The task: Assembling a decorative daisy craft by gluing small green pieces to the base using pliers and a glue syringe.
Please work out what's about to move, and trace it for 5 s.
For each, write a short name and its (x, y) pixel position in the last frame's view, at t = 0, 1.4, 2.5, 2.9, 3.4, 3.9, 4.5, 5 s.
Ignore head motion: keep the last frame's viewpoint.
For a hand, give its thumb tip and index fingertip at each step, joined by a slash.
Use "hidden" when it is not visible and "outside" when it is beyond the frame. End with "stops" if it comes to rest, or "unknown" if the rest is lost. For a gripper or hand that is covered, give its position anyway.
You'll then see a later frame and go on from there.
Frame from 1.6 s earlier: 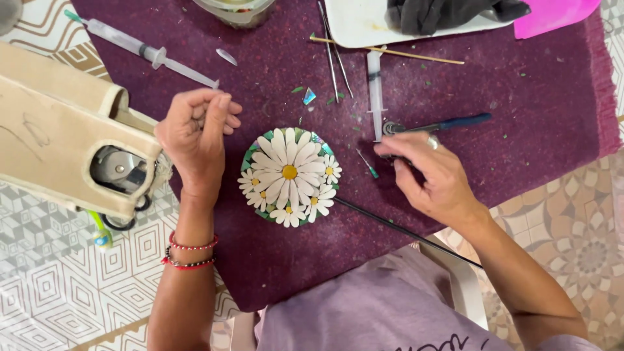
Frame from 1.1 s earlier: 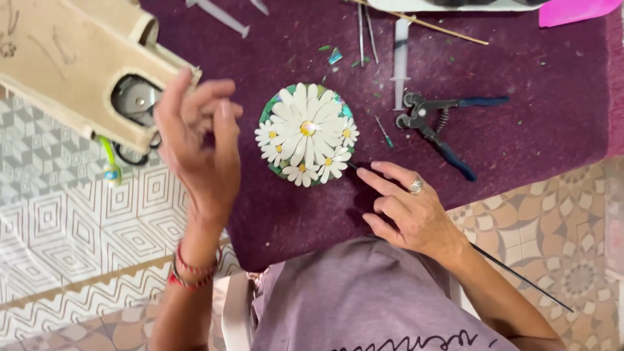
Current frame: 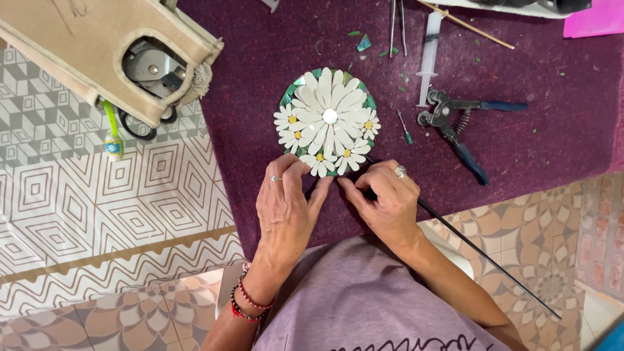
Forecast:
daisy mosaic disc on black rod: (327, 123) (327, 123) (329, 132) (322, 140) (319, 143) (283, 145) (292, 151) (285, 147)
left hand: (329, 175)/(305, 171) (327, 179)/(302, 175) (281, 181)/(275, 167) (247, 166)/(235, 137) (256, 113)/(246, 73) outside outside outside
right hand: (345, 177)/(361, 189) (345, 216)/(356, 215) (413, 174)/(407, 171) (416, 168)/(413, 164) (419, 167)/(414, 165) (391, 112)/(384, 110) (364, 62)/(359, 56) (340, 58)/(344, 51)

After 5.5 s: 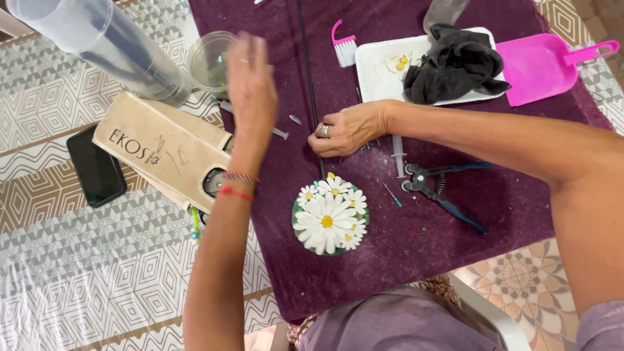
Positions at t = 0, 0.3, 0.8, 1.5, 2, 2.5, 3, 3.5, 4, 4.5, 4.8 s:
daisy mosaic disc on black rod: (330, 216) (348, 219) (348, 217) (352, 215) (346, 172) stops
clear round plastic tub: (216, 63) (224, 74) stops
clear syringe with white tip: (398, 151) (398, 151) (398, 151) (398, 151) (398, 151) (398, 151) (398, 151) (398, 151) (398, 151) (406, 157) (404, 135)
wooden skewer: (410, 113) (410, 113) (410, 113) (410, 113) (410, 113) (410, 113) (410, 113) (410, 113) (421, 115) (450, 105) (460, 106)
metal tweezers: (359, 96) (359, 96) (359, 96) (359, 96) (359, 96) (359, 96) (359, 96) (359, 96) (375, 113) (387, 109) (394, 106)
left hand: (260, 62)/(259, 37) (298, 101)/(286, 81) (301, 103)/(293, 89) (325, 265)/(305, 240) (332, 237)/(304, 213) (298, 222)/(249, 196) (281, 164)/(261, 148) (303, 147)/(303, 118) (349, 134)/(360, 114) (345, 135)/(357, 100) (335, 134)/(348, 90)
right hand: (320, 148)/(319, 141) (320, 158)/(313, 154) (328, 134)/(316, 134) (402, 227)/(389, 207) (389, 195)/(388, 168) (382, 219)/(387, 197) (405, 197)/(412, 193) (400, 134)/(371, 121) (410, 140)/(390, 126) (390, 138)/(380, 94) (395, 111)/(392, 95)

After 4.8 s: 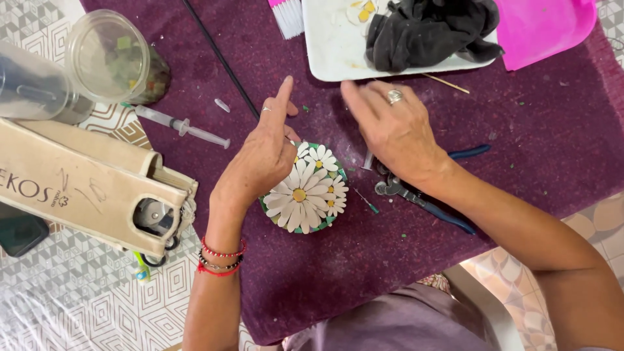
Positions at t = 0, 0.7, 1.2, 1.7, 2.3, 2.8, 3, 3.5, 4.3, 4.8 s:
metal tweezers: (358, 92) (377, 80) stops
small green glass piece: (305, 108) (346, 169) (344, 241) (334, 242) (321, 245) (250, 225) (257, 229) (298, 245) (329, 242) (350, 239)
small green glass piece: hidden (358, 107) (358, 107) (358, 107) (358, 107) (358, 107) (358, 107) (361, 106) (363, 219) (361, 221)
left hand: (282, 141)/(289, 82) (262, 214)/(254, 200) (320, 261)/(322, 251) (315, 259)/(313, 251) (311, 257)/(309, 252) (239, 240)/(240, 234) (247, 248)/(252, 244) (294, 258)/(293, 252) (351, 240)/(353, 240) (321, 254)/(325, 239)
right hand: (354, 103)/(348, 83) (341, 172)/(331, 178) (332, 255)/(342, 214) (335, 255)/(334, 217) (373, 227)/(369, 225) (380, 182)/(370, 159) (389, 122)/(369, 116) (365, 104)/(366, 96) (362, 223)/(361, 223) (380, 195)/(377, 194)

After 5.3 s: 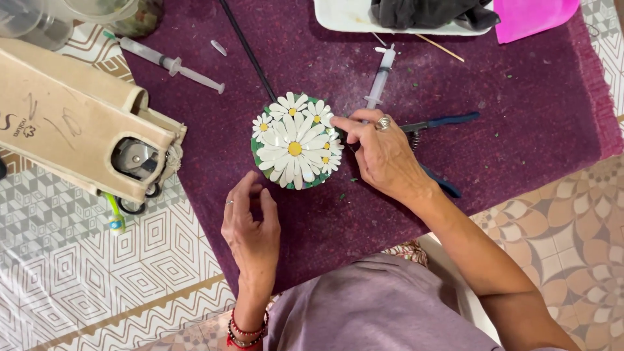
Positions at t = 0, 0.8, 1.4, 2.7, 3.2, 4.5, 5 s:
tiny green glass shard: hidden hidden hidden hidden (348, 119) (342, 122) (359, 142)
left hand: (262, 192)/(254, 175) (264, 192)/(252, 171) (266, 193)/(246, 170) (267, 193)/(244, 170) (266, 193)/(245, 170) (291, 187)/(283, 170) (346, 146)/(346, 137)
right hand: (364, 139)/(355, 143) (364, 133)/(353, 133) (363, 137)/(354, 140) (365, 136)/(357, 137) (354, 121)/(353, 121) (346, 126)/(349, 126) (372, 158)/(368, 145)

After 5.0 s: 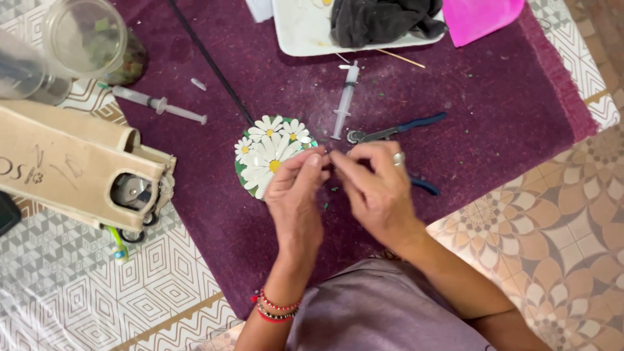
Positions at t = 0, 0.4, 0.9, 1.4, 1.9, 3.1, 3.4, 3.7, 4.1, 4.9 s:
blue-handled tile nippers: (384, 146) (382, 151) (377, 173) (367, 178) (365, 181) (363, 182) stops
left hand: (316, 158)/(316, 150) (323, 163)/(317, 152) (334, 164)/(330, 156) (335, 166)/(330, 157) (338, 167)/(334, 156) (337, 164)/(332, 155) stops
right hand: (339, 166)/(333, 155) (409, 194)/(413, 118) (389, 218)/(386, 215) (382, 224)/(373, 216) (376, 223)/(368, 219) (376, 232)/(371, 226) (377, 230)/(370, 225) (379, 231)/(366, 223) (374, 232)/(362, 224) (374, 233)/(374, 226)

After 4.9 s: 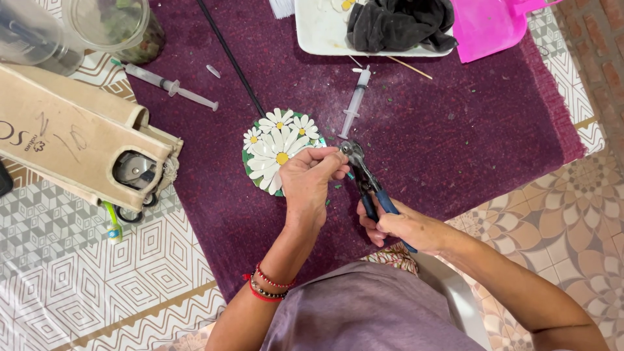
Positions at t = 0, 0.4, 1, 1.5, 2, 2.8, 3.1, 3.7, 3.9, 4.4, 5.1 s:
right hand: (376, 231)/(377, 224) (376, 231)/(369, 221) (379, 233)/(368, 221) (378, 232)/(370, 223) (378, 234)/(365, 222) (378, 236)/(364, 222) (383, 237)/(369, 223) (380, 234)/(367, 223) (380, 237)/(367, 225) (376, 233)/(371, 224) (370, 226)/(363, 220)

